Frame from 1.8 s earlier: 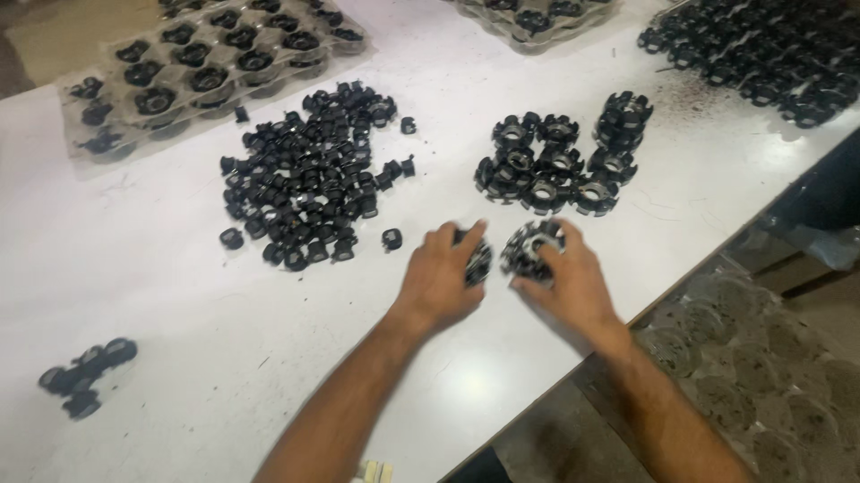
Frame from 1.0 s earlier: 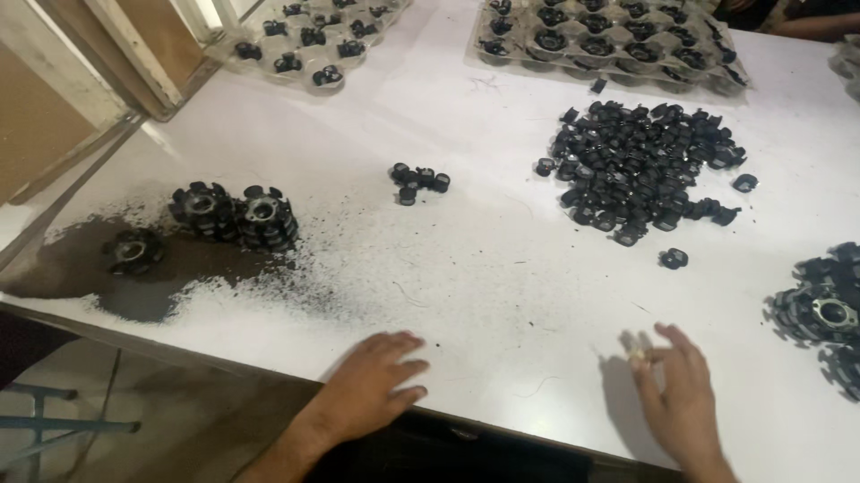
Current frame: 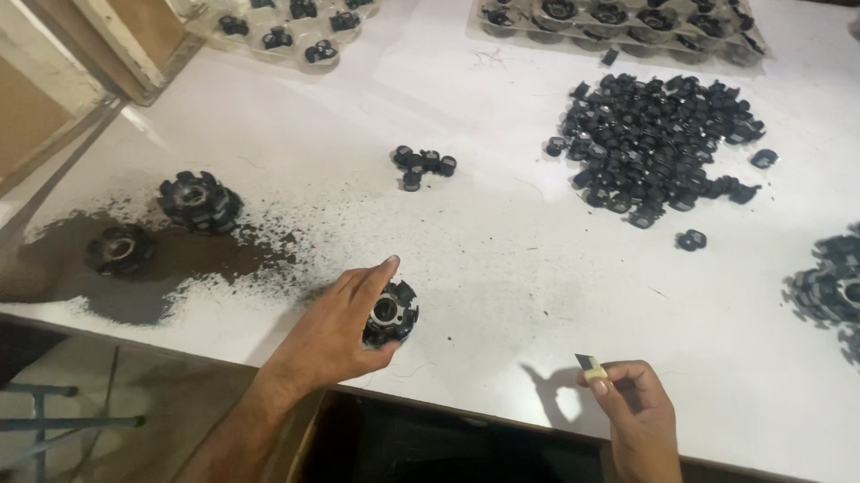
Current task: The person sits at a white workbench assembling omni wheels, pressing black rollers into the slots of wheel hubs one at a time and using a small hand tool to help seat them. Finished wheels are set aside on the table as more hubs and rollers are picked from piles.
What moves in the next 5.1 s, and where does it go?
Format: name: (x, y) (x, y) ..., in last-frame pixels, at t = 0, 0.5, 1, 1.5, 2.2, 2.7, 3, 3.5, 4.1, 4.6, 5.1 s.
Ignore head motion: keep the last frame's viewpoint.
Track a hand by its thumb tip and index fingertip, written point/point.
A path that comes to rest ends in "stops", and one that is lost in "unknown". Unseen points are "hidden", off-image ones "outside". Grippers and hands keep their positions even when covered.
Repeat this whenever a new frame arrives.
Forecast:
small blade tool with pale handle: (591, 369) (565, 395) (546, 396) (543, 416) (543, 413) (544, 418) (556, 403) (545, 399) (537, 414) (531, 418) (589, 386)
black wheel hub with metal centre: (387, 311) (507, 392) (501, 393) (509, 396) (512, 393) (515, 389) (515, 393) (514, 391) (519, 398) (516, 398) (565, 377)
left hand: (395, 350)/(391, 258) (516, 438)/(517, 358) (479, 432)/(473, 403) (510, 402)/(503, 386) (510, 399)/(503, 394) (514, 398)/(506, 391) (508, 399)/(500, 376) (500, 383)/(503, 367) (500, 389)/(498, 375) (492, 405)/(489, 391) (444, 358)/(408, 306)
right hand: (595, 378)/(601, 376) (558, 406)/(574, 390) (535, 401)/(547, 391) (529, 421)/(540, 407) (528, 419)/(538, 402) (532, 423)/(537, 406) (541, 406)/(552, 393) (531, 402)/(543, 391) (521, 414)/(532, 405) (519, 420)/(530, 411) (570, 381)/(582, 372)

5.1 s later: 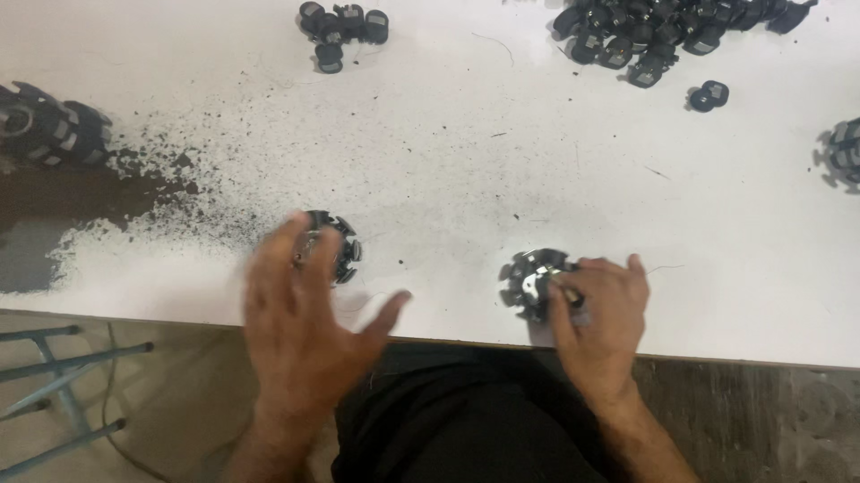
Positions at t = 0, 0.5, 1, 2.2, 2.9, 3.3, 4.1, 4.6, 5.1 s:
small blade tool with pale handle: (567, 291) (546, 322) (503, 336) (501, 333) (500, 332) (504, 336) (510, 319) (508, 316) (501, 336)
black wheel hub with metal centre: (540, 284) (611, 247) stops
black wheel hub with metal centre: (320, 248) (472, 317) (467, 311) (469, 310) (471, 307) (472, 306) (477, 310) (472, 312) (477, 319)
left hand: (396, 286)/(333, 237) (484, 353)/(489, 246) (467, 320)/(460, 305) (469, 320)/(464, 304) (469, 312)/(462, 305) (470, 313)/(463, 310) (465, 310)/(455, 297) (455, 305)/(457, 297) (458, 312)/(458, 298)
right hand: (548, 283)/(561, 275) (542, 330)/(556, 317) (491, 336)/(499, 320) (491, 334)/(498, 319) (488, 332)/(496, 316) (489, 335)/(496, 320) (495, 318)/(503, 307) (493, 316)/(501, 303) (487, 335)/(497, 327)

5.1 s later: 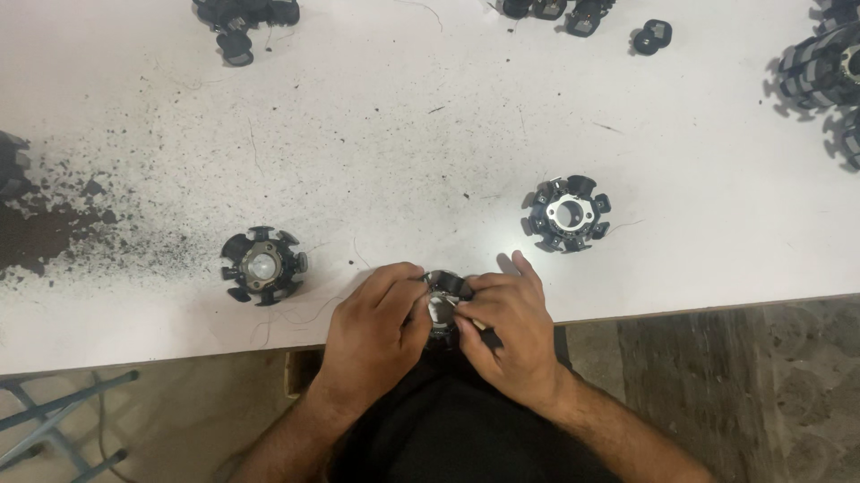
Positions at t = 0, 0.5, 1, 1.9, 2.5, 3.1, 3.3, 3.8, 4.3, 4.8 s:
small blade tool with pale handle: (472, 319) (473, 321) (470, 325) (625, 212) (460, 309) (457, 307) (457, 307) (456, 308) (460, 293) (454, 292)
black wheel hub with metal centre: (442, 307) (436, 306) (427, 311) (590, 228) stops
black wheel hub with metal centre: (263, 266) (263, 266) (263, 266) (399, 293) (420, 294) (422, 293) (421, 292) (417, 293) (420, 298) (425, 303)
left hand: (424, 301)/(422, 287) (429, 302)/(422, 293) (425, 311)/(411, 315) (419, 332)/(401, 231) (425, 303)/(414, 291) (428, 295)/(416, 294) (425, 294)/(417, 296) (418, 293)/(409, 296) (410, 290)/(401, 274) (415, 303)/(413, 284)
right hand: (458, 320)/(465, 311) (459, 318)/(464, 310) (457, 320)/(463, 311) (618, 218)/(633, 205) (451, 310)/(455, 295) (446, 309)/(448, 293) (447, 309)/(447, 291) (450, 311)/(449, 296) (450, 294)/(455, 282) (446, 300)/(449, 286)

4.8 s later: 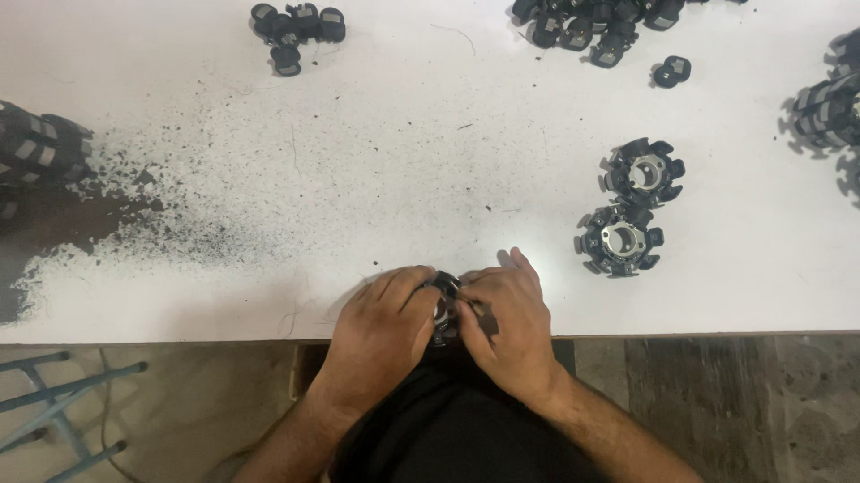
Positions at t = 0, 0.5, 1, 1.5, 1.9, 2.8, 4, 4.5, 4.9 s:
small blade tool with pale handle: (469, 301) (468, 322) (459, 320) (563, 285) (603, 259) (526, 290) (511, 320) (499, 329) (499, 325)
black wheel hub with metal centre: (442, 307) (443, 312) (442, 307) (537, 292) (702, 233) stops
black wheel hub with metal centre: (38, 140) (38, 140) (38, 140) (38, 140) (38, 140) (325, 247) (471, 307) stops
left hand: (431, 308)/(431, 289) (422, 311)/(415, 303) (438, 320)/(433, 301) (536, 342)/(539, 256) (432, 191)/(396, 119) (361, 273)/(306, 188) (473, 337)/(475, 314) (463, 314)/(458, 298) (473, 311)/(462, 309)
right hand: (461, 308)/(464, 294) (455, 324)/(460, 311) (454, 325)/(456, 313) (570, 298)/(580, 294) (591, 257)/(597, 248) (536, 297)/(540, 287) (499, 317)/(511, 302) (487, 328)/(495, 316) (487, 325)/(494, 310)

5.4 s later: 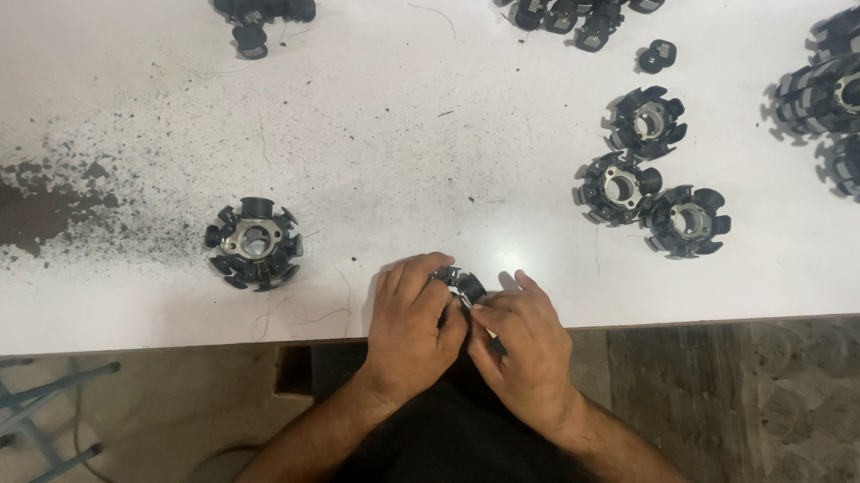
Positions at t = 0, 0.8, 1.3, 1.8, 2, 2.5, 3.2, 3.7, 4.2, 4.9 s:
small blade tool with pale handle: (484, 326) (492, 302) (491, 302) (485, 298) (485, 330) (482, 331) (569, 246) (516, 298) (470, 323) (469, 322)
black wheel hub with metal centre: (456, 297) (454, 303) (448, 303) (456, 306) (460, 313) (460, 314) (530, 215) (542, 170) stops
black wheel hub with metal centre: (254, 243) (254, 243) (254, 243) (254, 243) (254, 243) (254, 243) (254, 243) (428, 310) (428, 302) (431, 301)
left hand: (455, 303)/(447, 301) (444, 298)/(439, 273) (441, 290)/(441, 278) (440, 303)/(441, 289) (440, 304)/(440, 288) (444, 326)/(438, 308) (318, 270)/(222, 211) (449, 356)/(433, 254) (430, 313)/(422, 299) (436, 303)/(427, 299)
right hand: (471, 320)/(478, 310) (482, 305)/(492, 289) (476, 302)/(485, 290) (474, 303)/(483, 289) (473, 328)/(482, 317) (472, 330)/(480, 321) (557, 248)/(575, 241) (511, 307)/(523, 293) (459, 324)/(466, 312) (458, 323)/(462, 308)

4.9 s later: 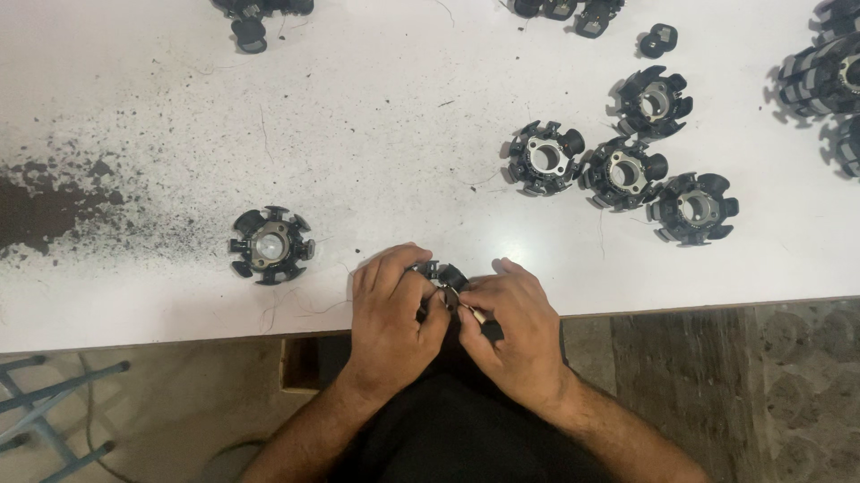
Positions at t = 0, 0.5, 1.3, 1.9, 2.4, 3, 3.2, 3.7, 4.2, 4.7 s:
small blade tool with pale handle: (473, 311) (476, 311) (481, 296) (476, 295) (469, 312) (468, 307) (488, 295) (588, 234) (462, 296) (459, 306)
black wheel hub with metal centre: (435, 291) (440, 290) (439, 293) (432, 294) (441, 299) (445, 294) (460, 287) (561, 230) stops
black wheel hub with metal centre: (270, 246) (270, 246) (270, 246) (270, 246) (270, 246) (270, 246) (270, 246) (411, 294) (411, 294) (418, 287)
left hand: (441, 294)/(431, 290) (443, 295)/(436, 290) (437, 288)/(425, 270) (415, 283)/(417, 272) (427, 292)/(423, 274) (423, 296)/(421, 290) (430, 302)/(418, 295) (427, 339)/(415, 240) (385, 315)/(369, 307) (424, 295)/(413, 277)
right hand: (462, 313)/(466, 297) (465, 311)/(467, 295) (469, 293)/(476, 279) (462, 294)/(468, 282) (454, 309)/(460, 297) (457, 308)/(459, 297) (479, 294)/(482, 281) (578, 236)/(595, 230) (447, 298)/(450, 284) (446, 307)/(452, 294)

